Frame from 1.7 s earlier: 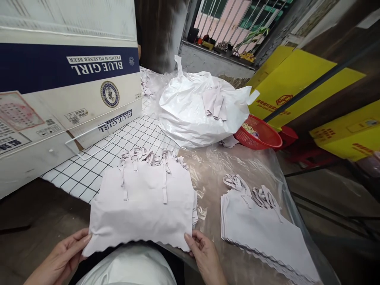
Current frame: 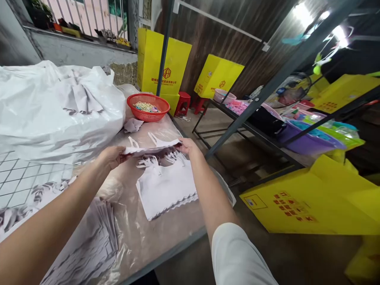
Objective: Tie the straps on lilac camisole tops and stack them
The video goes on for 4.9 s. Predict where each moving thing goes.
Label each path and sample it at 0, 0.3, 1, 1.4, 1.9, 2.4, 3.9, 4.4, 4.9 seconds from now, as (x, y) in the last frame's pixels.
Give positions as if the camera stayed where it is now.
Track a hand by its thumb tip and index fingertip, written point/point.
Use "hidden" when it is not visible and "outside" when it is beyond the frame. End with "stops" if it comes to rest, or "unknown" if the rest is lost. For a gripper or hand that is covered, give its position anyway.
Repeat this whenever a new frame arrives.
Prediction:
lilac camisole top: (152, 147) (160, 142) (165, 176) (166, 176) (177, 174) (183, 164) stops
lilac camisole top: (39, 218) (39, 218) (39, 218) (39, 218) (39, 218) outside outside outside outside
left hand: (126, 149)/(129, 145) (132, 146)/(133, 145) (157, 214)/(145, 217) (146, 200)/(139, 194) (169, 193)/(158, 173) outside outside outside outside
right hand: (176, 131)/(173, 134) (195, 137)/(193, 137) (202, 176)/(207, 182) (205, 173)/(207, 171) (174, 173)/(176, 164) (80, 220)/(92, 209) unknown

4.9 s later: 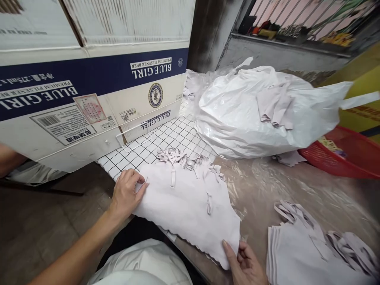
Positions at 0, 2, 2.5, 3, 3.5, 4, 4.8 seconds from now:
lilac camisole top: (187, 206) (355, 237) outside outside outside outside outside
lilac camisole top: hidden (238, 240) (238, 240) (238, 240) (238, 240) (198, 210) (175, 199)
left hand: (146, 182)/(143, 185) (307, 195)/(306, 193) outside/(312, 273) outside/(289, 269) outside (179, 196)/(174, 184) (139, 193)/(133, 195)

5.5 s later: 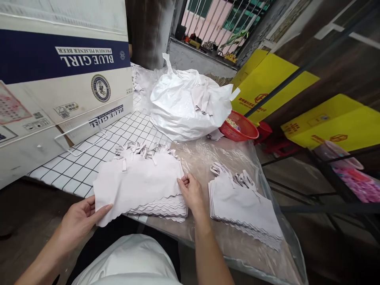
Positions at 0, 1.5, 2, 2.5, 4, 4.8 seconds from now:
lilac camisole top: (140, 184) (136, 221) (229, 159) (243, 165) (323, 160) (257, 201)
right hand: (180, 179)/(183, 184) (192, 221)/(195, 231) (284, 165)/(279, 171) (259, 168)/(261, 169) (274, 176)/(267, 173) (247, 186)/(249, 186)

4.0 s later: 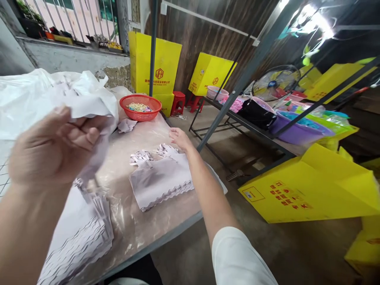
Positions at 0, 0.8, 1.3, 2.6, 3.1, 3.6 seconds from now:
lilac camisole top: (92, 119) (163, 166) (165, 166) (167, 164) (171, 175) (158, 152)
left hand: (70, 109)/(78, 109) (179, 178)/(170, 183) (179, 179)/(175, 184) (182, 186)/(184, 188) (183, 156)/(178, 160) (151, 126)/(148, 131)
right hand: (170, 135)/(168, 135) (165, 154)/(167, 153) (177, 146)/(177, 143) (162, 143)/(165, 145) (195, 162)/(191, 170) (168, 164)/(150, 169)

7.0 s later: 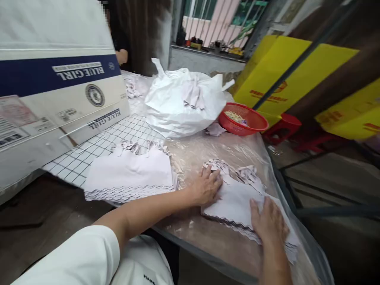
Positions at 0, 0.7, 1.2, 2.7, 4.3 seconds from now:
lilac camisole top: (131, 170) (133, 169) (128, 186) (220, 130) (246, 207)
left hand: (220, 195)/(222, 180) (89, 176)/(86, 179) (79, 197)/(75, 205) (198, 111)/(198, 108) (208, 210)/(201, 212)
right hand: (254, 200)/(264, 195) (165, 177)/(168, 179) (166, 204)/(174, 199) (267, 140)/(266, 140) (295, 230)/(298, 243)

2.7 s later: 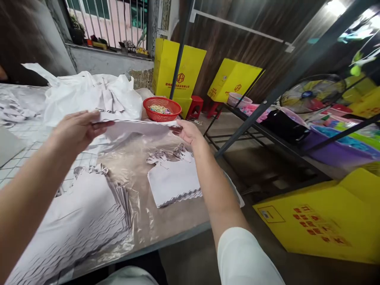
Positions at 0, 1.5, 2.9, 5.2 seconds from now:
lilac camisole top: (140, 127) (184, 177) stops
lilac camisole top: (65, 222) (65, 222) (33, 245) (168, 145)
left hand: (102, 117)/(97, 115) (157, 201)/(152, 207) outside (145, 141)/(142, 141)
right hand: (175, 122)/(174, 122) (211, 173)/(216, 179) (109, 218)/(123, 217) (189, 138)/(191, 139)

